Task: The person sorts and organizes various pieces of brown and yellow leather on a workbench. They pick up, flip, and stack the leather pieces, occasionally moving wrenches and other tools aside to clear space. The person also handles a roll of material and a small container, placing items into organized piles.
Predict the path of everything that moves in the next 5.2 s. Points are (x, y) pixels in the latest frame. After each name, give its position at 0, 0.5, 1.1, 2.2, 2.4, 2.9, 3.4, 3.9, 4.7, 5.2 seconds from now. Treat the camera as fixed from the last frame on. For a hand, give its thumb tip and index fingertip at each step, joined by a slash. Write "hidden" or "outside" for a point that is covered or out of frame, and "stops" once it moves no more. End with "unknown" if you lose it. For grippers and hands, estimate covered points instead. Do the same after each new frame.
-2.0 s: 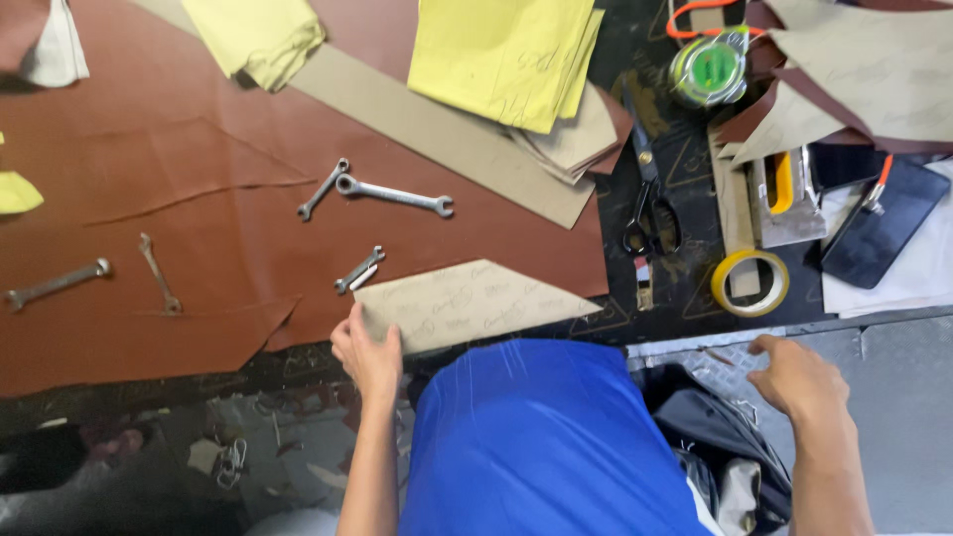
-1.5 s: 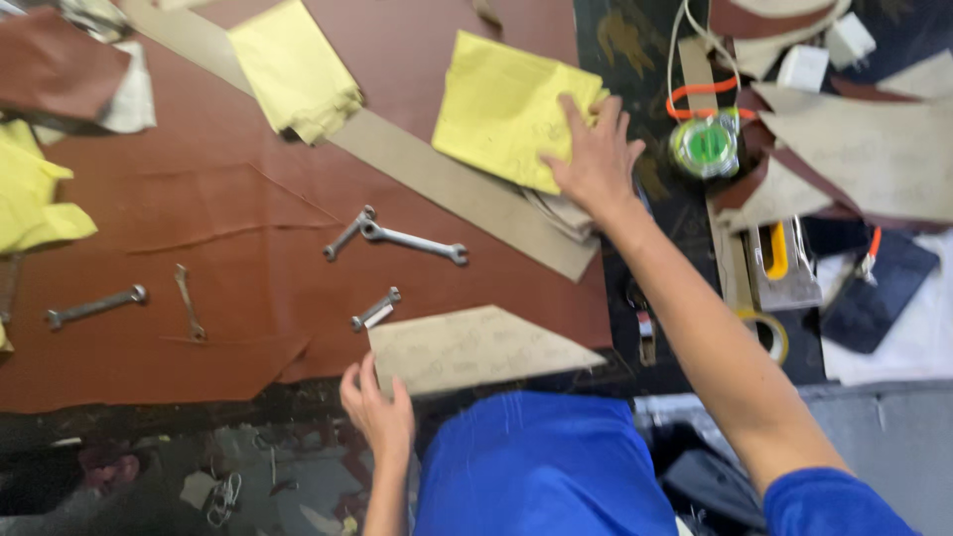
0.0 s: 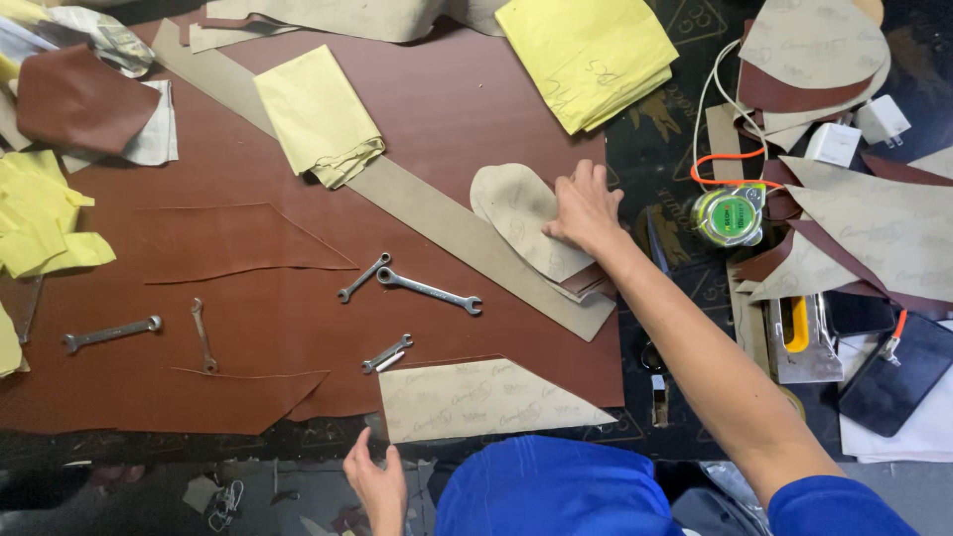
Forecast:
stack of rounded leather pieces: (533, 223) (534, 88) (527, 94) stops
beige-backed trapezoid leather piece: (479, 400) (479, 400) (462, 384) (468, 173) stops
small rusty wrench: (203, 335) (203, 335) (203, 335) (203, 335) (203, 335) (188, 336) (189, 315) (119, 281) (91, 284) (91, 284)
large silver combination wrench: (112, 332) (112, 332) (112, 332) (112, 332) (112, 332) (112, 332) (112, 332) (93, 353) (76, 321) (76, 321)
small silver open-ended wrench: (387, 353) (387, 353) (387, 353) (387, 353) (387, 353) (362, 340) (353, 336) (336, 347) (317, 364) (233, 381)
white chalk stick: (390, 362) (390, 362) (390, 362) (390, 362) (390, 362) (382, 341) (392, 347) (400, 353) (416, 386) (429, 376)
curved tapered leather piece: (223, 400) (223, 400) (223, 400) (223, 400) (223, 400) (223, 400) (223, 400) (223, 400) (223, 400) (233, 423)
left hand: (393, 449)/(364, 429) (393, 451)/(364, 433) (389, 406)/(334, 393) (377, 400)/(364, 384) (349, 435)/(342, 421) (183, 386)/(160, 377) (167, 342)/(150, 322) (114, 305)/(104, 291) (120, 434)/(107, 421) (170, 426)/(154, 410)
right hand: (547, 235)/(563, 192) (541, 100)/(543, 63) (519, 335)/(521, 302) (606, 256)/(614, 245) (504, 330)/(503, 312) (363, 349)/(354, 335) (359, 353)/(360, 325) (367, 324)/(373, 311) (395, 377)/(393, 351) (320, 410)/(316, 389)

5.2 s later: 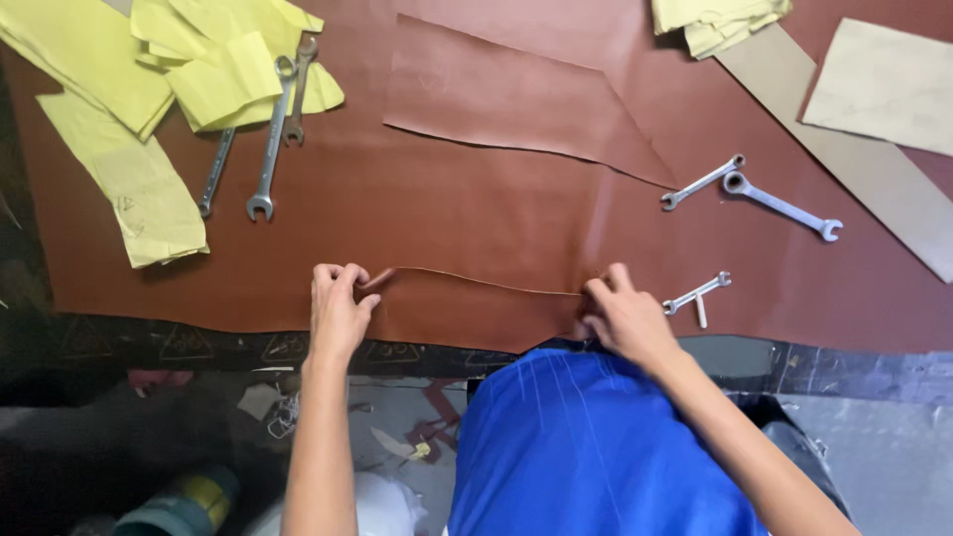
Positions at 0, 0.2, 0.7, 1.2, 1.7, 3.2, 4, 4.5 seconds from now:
curved tapered leather piece: (474, 310) (473, 305) (519, 86) (508, 103) (443, 185) (439, 198) stops
curved tapered leather piece: (514, 101) (514, 101) (512, 80) (510, 60) (426, 144) (401, 164) (399, 164) (428, 157)
left hand: (375, 298)/(361, 274) (359, 288)/(359, 257) (370, 106)/(393, 78) (419, 105)/(397, 90) (342, 238)/(303, 211) (332, 260)/(315, 247) (357, 246)/(340, 228) (398, 190)/(392, 176)
right hand: (598, 316)/(596, 291) (607, 311)/(600, 293) (674, 178)/(651, 147) (619, 166)/(637, 144) (594, 195)/(605, 163) (607, 167)/(612, 162) (594, 181)/(600, 169) (591, 178)/(597, 171)

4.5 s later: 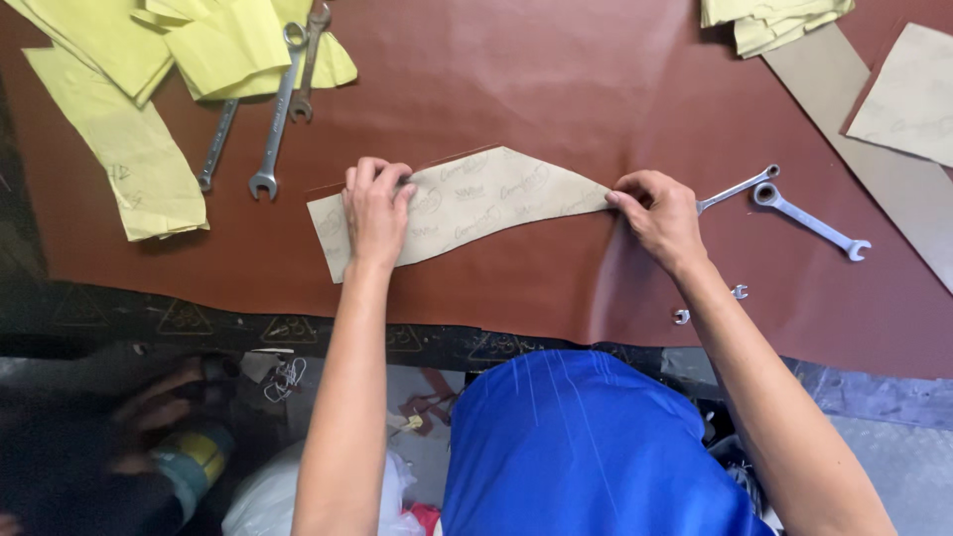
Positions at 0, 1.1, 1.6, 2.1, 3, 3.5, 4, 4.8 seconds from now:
curved tapered leather piece: (459, 204) (456, 200) (509, 156) (499, 160) (494, 174) (513, 144) (496, 220) (500, 224)
left hand: (413, 189)/(408, 174) (404, 199)/(399, 164) (449, 237)/(442, 220) (519, 244)/(496, 225) (458, 89)/(500, 58) (367, 129)/(393, 119) (360, 276)/(361, 258) (357, 249)/(343, 239)

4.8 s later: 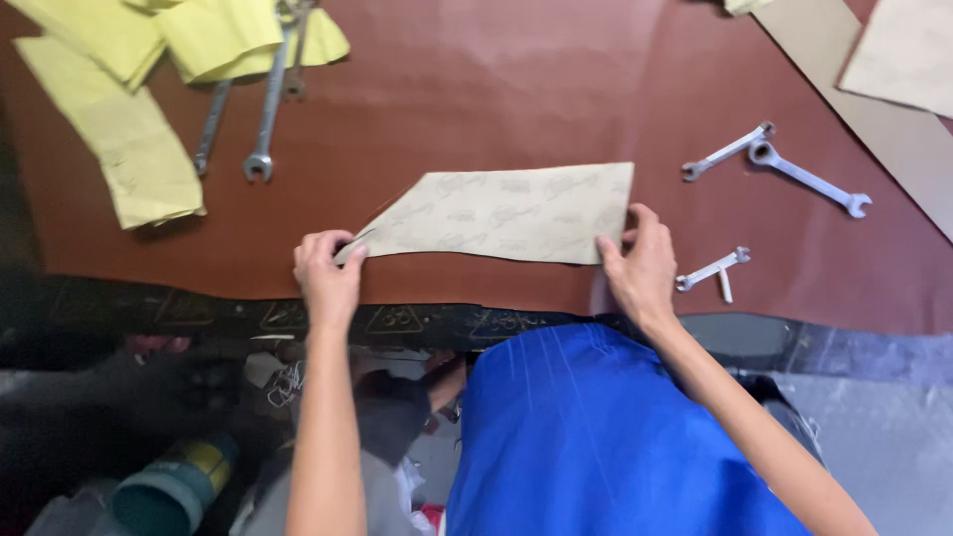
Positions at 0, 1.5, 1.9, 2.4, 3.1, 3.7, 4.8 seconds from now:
curved tapered leather piece: (503, 216) (508, 219) (509, 234) (510, 234) (492, 233) (489, 235) (502, 235)
left hand: (363, 250)/(350, 240) (384, 240)/(368, 225) (366, 267)/(353, 238) (353, 267)/(338, 246) (355, 257)/(346, 251) (337, 257)/(331, 248) (484, 252)/(489, 225)
right hand: (603, 242)/(633, 208) (609, 232)/(627, 223) (620, 252)/(629, 246) (620, 247)/(642, 224) (598, 210)/(607, 194) (606, 206)/(610, 198) (652, 246)/(656, 228)

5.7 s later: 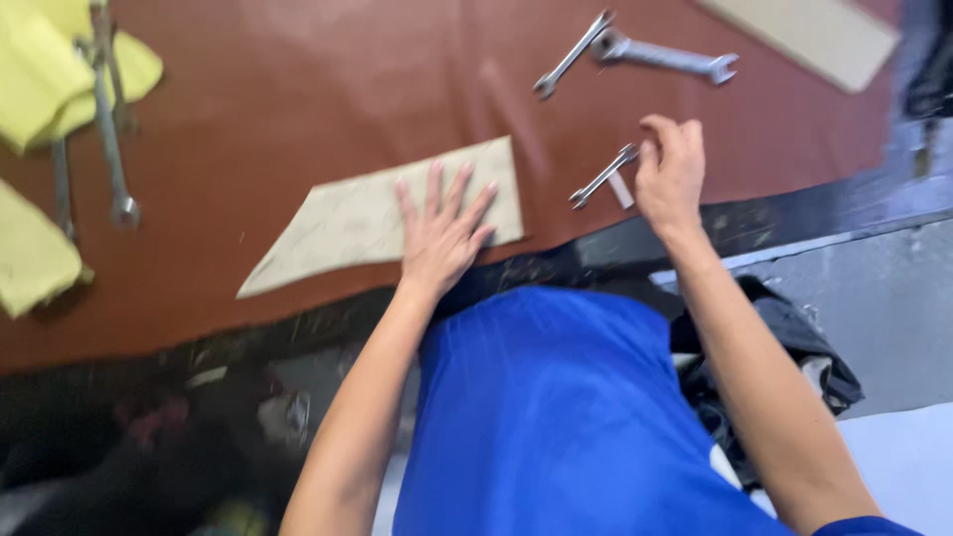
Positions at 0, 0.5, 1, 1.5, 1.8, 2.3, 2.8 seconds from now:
curved tapered leather piece: (384, 216) (393, 219) (396, 223) (380, 218) (345, 211) (351, 223) (365, 213)
left hand: (489, 230)/(489, 186) (468, 224)/(461, 181) (292, 248)/(260, 236) (264, 235)/(251, 235) (253, 227)/(225, 202) (386, 253)/(373, 216) (229, 301)/(211, 290)
right hand: (643, 147)/(643, 125) (878, 114)/outside unknown

